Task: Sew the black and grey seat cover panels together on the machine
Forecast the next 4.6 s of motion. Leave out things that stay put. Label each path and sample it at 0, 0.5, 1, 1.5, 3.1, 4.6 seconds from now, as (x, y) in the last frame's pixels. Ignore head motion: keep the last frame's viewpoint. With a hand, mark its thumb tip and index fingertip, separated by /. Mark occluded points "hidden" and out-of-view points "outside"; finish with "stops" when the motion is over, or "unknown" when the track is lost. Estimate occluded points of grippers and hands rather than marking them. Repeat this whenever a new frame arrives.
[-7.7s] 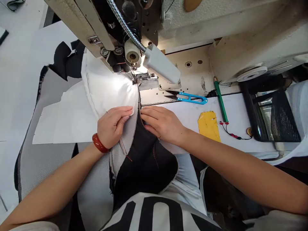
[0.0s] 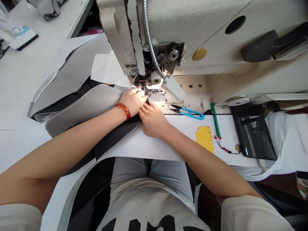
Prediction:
left hand: (143, 100)/(144, 101) (139, 98)/(138, 100) (144, 104)/(142, 104) (143, 101)/(142, 101) (135, 115)/(142, 112) (139, 98)/(142, 94)
right hand: (142, 121)/(138, 110) (142, 121)/(137, 121) (139, 120)/(135, 120) (136, 120)/(134, 121) (149, 147)/(146, 147) (146, 106)/(145, 101)

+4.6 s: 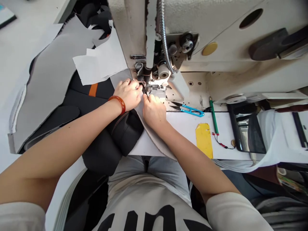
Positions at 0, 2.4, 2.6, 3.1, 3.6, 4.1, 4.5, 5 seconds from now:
black and grey seat cover: (84, 93) (83, 92) (86, 95) (86, 87) (87, 81) (89, 79) (86, 76) (82, 71)
left hand: (139, 94)/(142, 90) (133, 114)/(141, 115) (124, 113)/(141, 115) (124, 103)/(142, 102) (145, 108)/(146, 112) (135, 101)/(143, 104) unknown
right hand: (147, 102)/(145, 97) (137, 136)/(132, 132) (136, 139)/(130, 132) (137, 125)/(129, 120) (131, 126)/(129, 126) (135, 117)/(130, 112) (133, 120)/(130, 115) (133, 111)/(130, 102)

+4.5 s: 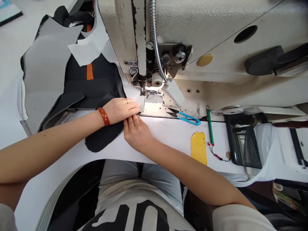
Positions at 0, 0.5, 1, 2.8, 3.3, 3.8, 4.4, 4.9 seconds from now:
black and grey seat cover: (81, 77) (78, 71) (72, 64) outside outside (40, 160) (70, 134) (71, 152)
right hand: (127, 123)/(125, 118) (128, 114)/(126, 104) (127, 113)/(126, 104) (37, 177)/(27, 140) (18, 217)/outside (98, 122)/(106, 128) (121, 181)/(122, 183) (112, 208)/(128, 206)

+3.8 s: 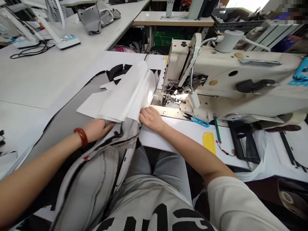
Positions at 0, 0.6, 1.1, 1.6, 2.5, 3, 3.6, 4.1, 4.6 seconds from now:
black and grey seat cover: (99, 135) (109, 122) (107, 136) (116, 120) (117, 127) (121, 126) (119, 117) (123, 112) (123, 112)
small bunch of white fabric strips: hidden (217, 174) (217, 174) (217, 174) (217, 174) (217, 174) (217, 174) (221, 174) (208, 182)
left hand: (113, 128)/(106, 135) (149, 109)/(154, 109) (150, 115)/(153, 111) (161, 102)/(161, 102) (161, 108)/(163, 110) (164, 110)/(164, 110) (162, 106)/(159, 107) (177, 175)/(184, 176) (192, 191)/(202, 178)
right hand: (139, 114)/(139, 121) (151, 159)/(150, 163) (152, 169)/(158, 176) (152, 146)/(154, 153) (156, 152)/(161, 160) (169, 152)/(169, 162) (159, 158)/(158, 159) (200, 167)/(195, 163) (198, 189)/(189, 179)

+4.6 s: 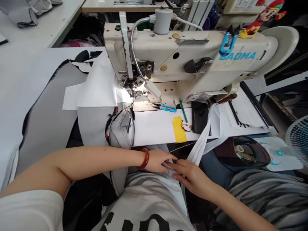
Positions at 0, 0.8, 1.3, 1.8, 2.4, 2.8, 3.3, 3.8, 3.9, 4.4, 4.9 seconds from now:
small bunch of white fabric strips: (171, 167) (181, 189) (210, 196) (178, 158) (155, 130) (156, 131) (156, 132) (153, 130) (153, 130) (155, 132) (158, 130)
large bundle of white fabric strips: (214, 122) (214, 122) (214, 122) (214, 122) (214, 122) (214, 122) (214, 122) (224, 122) (224, 121) (229, 119) (224, 120)
white phone charging cable: (185, 146) (185, 146) (185, 146) (185, 146) (207, 137) (209, 142) (199, 141) hidden hidden hidden hidden
left hand: (170, 176)/(178, 160) (164, 190)/(154, 180) (180, 176)/(169, 168) (150, 113)/(148, 116) (142, 114)/(147, 114) (142, 114)/(146, 113) (143, 114)/(146, 114) (140, 114)/(144, 113) (141, 114)/(144, 113) (143, 114)/(144, 113) (143, 121)/(145, 119)
right hand: (173, 173)/(165, 166) (212, 209)/(199, 200) (184, 177)/(172, 169) unknown

